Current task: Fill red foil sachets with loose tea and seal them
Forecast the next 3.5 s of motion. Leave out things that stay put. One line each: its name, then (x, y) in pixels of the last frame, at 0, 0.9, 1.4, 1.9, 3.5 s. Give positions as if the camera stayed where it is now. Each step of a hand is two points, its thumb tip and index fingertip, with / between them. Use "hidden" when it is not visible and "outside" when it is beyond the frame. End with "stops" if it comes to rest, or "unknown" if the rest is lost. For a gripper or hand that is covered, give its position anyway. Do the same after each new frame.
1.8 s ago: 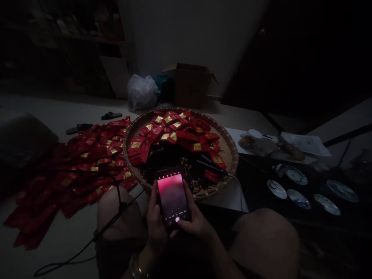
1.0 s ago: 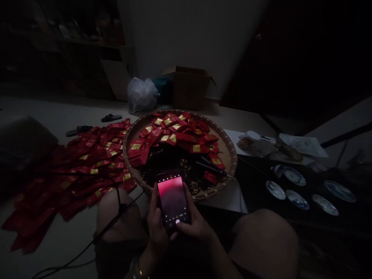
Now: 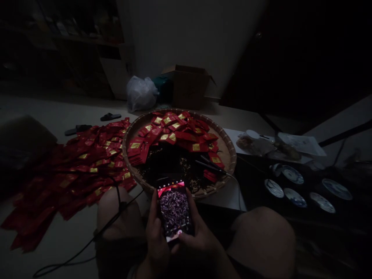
black smartphone: (175, 211) (183, 210) (199, 203) (211, 203) (48, 237)
left hand: (155, 213)/(156, 191) (160, 212)/(162, 183) (175, 203)/(175, 171) (188, 203)/(186, 169) (12, 275)/(13, 246)
right hand: (178, 238)/(188, 190) (191, 250)/(197, 186) (204, 247)/(212, 179) (217, 251)/(223, 181) (58, 262)/(61, 196)

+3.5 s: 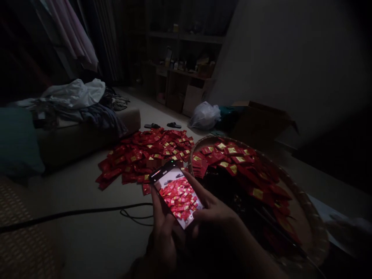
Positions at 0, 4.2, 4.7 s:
black smartphone: (177, 195) (180, 187) (193, 192)
left hand: (168, 205)/(151, 186) (175, 204)/(161, 188) unknown
right hand: (194, 217)/(182, 172) (216, 209)/(180, 168) (228, 225)/(196, 170)

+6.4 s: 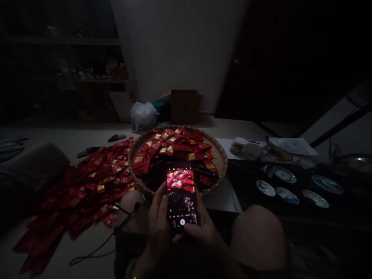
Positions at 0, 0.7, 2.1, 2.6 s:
black smartphone: (181, 197) (191, 196) (199, 201) (202, 207)
left hand: (163, 193)/(166, 182) (174, 194)/(175, 182) (182, 198)/(184, 187) (187, 202)/(189, 192)
right hand: (182, 228)/(190, 184) (192, 222)/(200, 185) (204, 212)/(203, 190) (217, 202)/(191, 199)

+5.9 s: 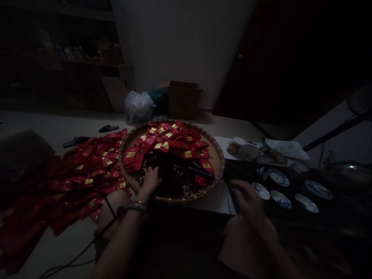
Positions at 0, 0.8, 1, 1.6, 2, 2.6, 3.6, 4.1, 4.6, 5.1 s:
red foil sachet: hidden hidden (181, 146) (175, 146) (176, 144) (163, 163) (163, 171) (163, 174) (166, 168) (165, 171)
left hand: (159, 179)/(159, 169) (159, 178)/(160, 169) (158, 177)/(160, 171) (156, 177)/(160, 167) (158, 167)/(157, 159) (158, 165)/(161, 162) (161, 167)/(164, 167) (161, 167)/(164, 167) (160, 167)/(161, 168) (153, 160)/(157, 162)

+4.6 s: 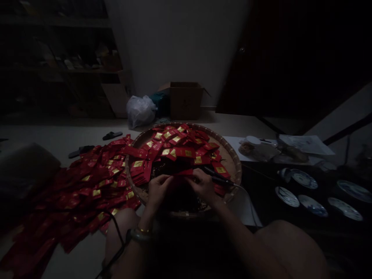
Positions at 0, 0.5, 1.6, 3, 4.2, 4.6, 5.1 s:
red foil sachet: (180, 178) (178, 181) (139, 152) stops
red foil sachet: hidden hidden (178, 189) (172, 191) (175, 180) (178, 184) (174, 181)
left hand: (172, 177)/(173, 178) (164, 170)/(168, 171) (176, 192)/(178, 184) (170, 187)/(169, 189) (173, 174)/(177, 173) (179, 179)/(180, 182) (175, 176)/(179, 176)
right hand: (185, 177)/(186, 180) (181, 185)/(177, 182) unknown

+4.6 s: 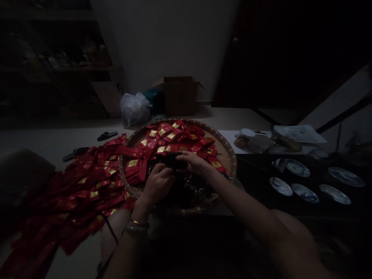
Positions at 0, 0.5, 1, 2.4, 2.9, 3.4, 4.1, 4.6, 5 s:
red foil sachet: (173, 181) (168, 179) (172, 184) (175, 189) (172, 184) (175, 190) (172, 171) (176, 177) (177, 178)
right hand: (174, 159)/(174, 155) (175, 165)/(173, 162) (178, 175)/(173, 170) (177, 172)/(172, 173) (175, 171)/(171, 163) (174, 179)/(173, 177) (172, 159)/(175, 160) (170, 164)/(172, 164) (173, 167)/(179, 172)

